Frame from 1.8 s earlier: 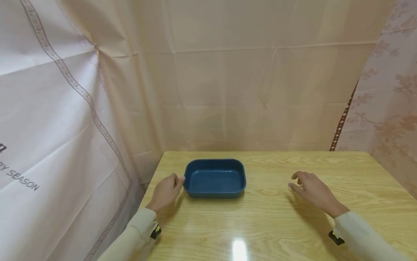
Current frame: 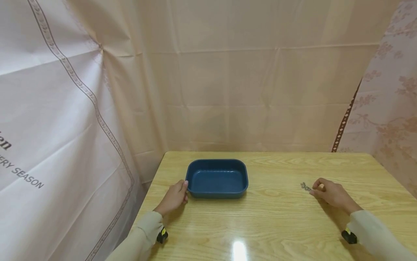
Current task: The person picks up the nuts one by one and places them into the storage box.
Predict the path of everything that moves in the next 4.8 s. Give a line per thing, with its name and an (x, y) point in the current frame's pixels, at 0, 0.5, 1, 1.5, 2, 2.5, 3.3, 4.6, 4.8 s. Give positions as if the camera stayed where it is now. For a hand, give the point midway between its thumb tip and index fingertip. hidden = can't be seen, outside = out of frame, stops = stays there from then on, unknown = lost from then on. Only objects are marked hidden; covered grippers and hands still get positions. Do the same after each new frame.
small silver metal nut: (311, 193) (309, 190) (311, 190) (314, 190) (314, 190) (312, 188) (307, 184) (294, 182) (292, 182)
right hand: (312, 190) (311, 189) (314, 191) (317, 192) (318, 192) (313, 189) (307, 185) (295, 183) (293, 182)

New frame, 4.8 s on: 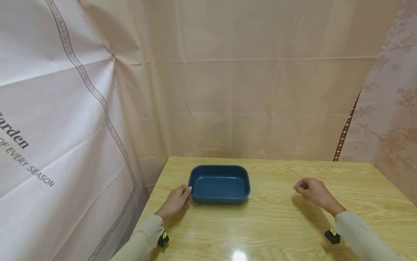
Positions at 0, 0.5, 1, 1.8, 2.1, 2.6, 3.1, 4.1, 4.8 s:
small silver metal nut: (294, 188) (289, 186) (285, 185) (276, 182) (272, 182) (264, 181) (259, 181) (249, 180) (241, 183)
right hand: (295, 188) (291, 187) (286, 186) (276, 183) (273, 183) (265, 181) (261, 182) (250, 181) (242, 184)

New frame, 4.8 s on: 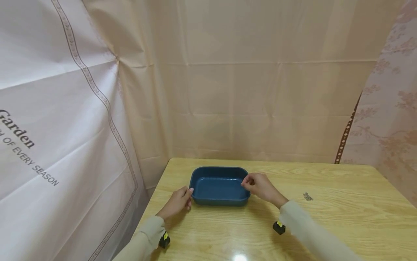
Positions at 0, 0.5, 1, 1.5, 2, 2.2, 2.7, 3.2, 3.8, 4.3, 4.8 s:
small silver metal nut: (242, 184) (238, 186) (236, 188) (236, 192) (239, 194) (239, 195) hidden hidden hidden hidden hidden
right hand: (243, 185) (239, 187) (237, 189) (237, 192) (240, 195) (240, 196) (241, 197) (243, 197) (253, 192) (274, 192) (292, 194)

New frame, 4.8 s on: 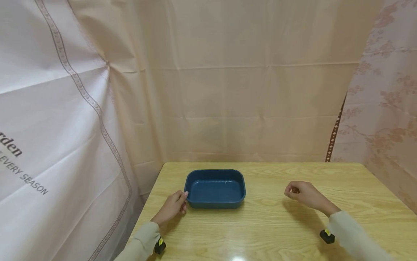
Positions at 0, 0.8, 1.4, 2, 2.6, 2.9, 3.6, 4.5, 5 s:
right hand: (285, 194) (305, 201) (310, 205) (307, 199) (303, 197) (302, 198) (308, 200) (311, 200) (308, 196)

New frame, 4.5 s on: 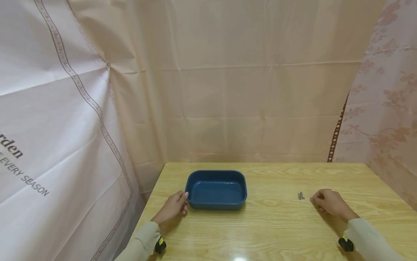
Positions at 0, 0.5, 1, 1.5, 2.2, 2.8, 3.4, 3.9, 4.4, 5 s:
small silver metal nut: (311, 199) (308, 196) (306, 194) (302, 192) (297, 191) (293, 190) (291, 189) (288, 188) (284, 188) (278, 187)
right hand: (313, 201) (310, 197) (307, 195) (303, 193) (298, 192) (294, 190) (291, 189) (289, 189) (284, 188) (279, 188)

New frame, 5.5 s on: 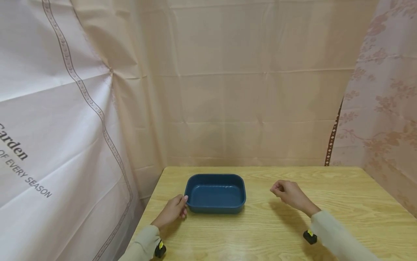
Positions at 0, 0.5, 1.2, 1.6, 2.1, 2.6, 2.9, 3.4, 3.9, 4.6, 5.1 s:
small silver metal nut: (271, 190) (267, 190) (261, 189) (257, 190) (253, 191) (247, 193) (245, 194) (242, 197) (240, 200) (239, 202) (225, 192)
right hand: (272, 190) (269, 191) (262, 190) (259, 191) (254, 192) (248, 194) (246, 195) (242, 198) (240, 201) (239, 204) (243, 201)

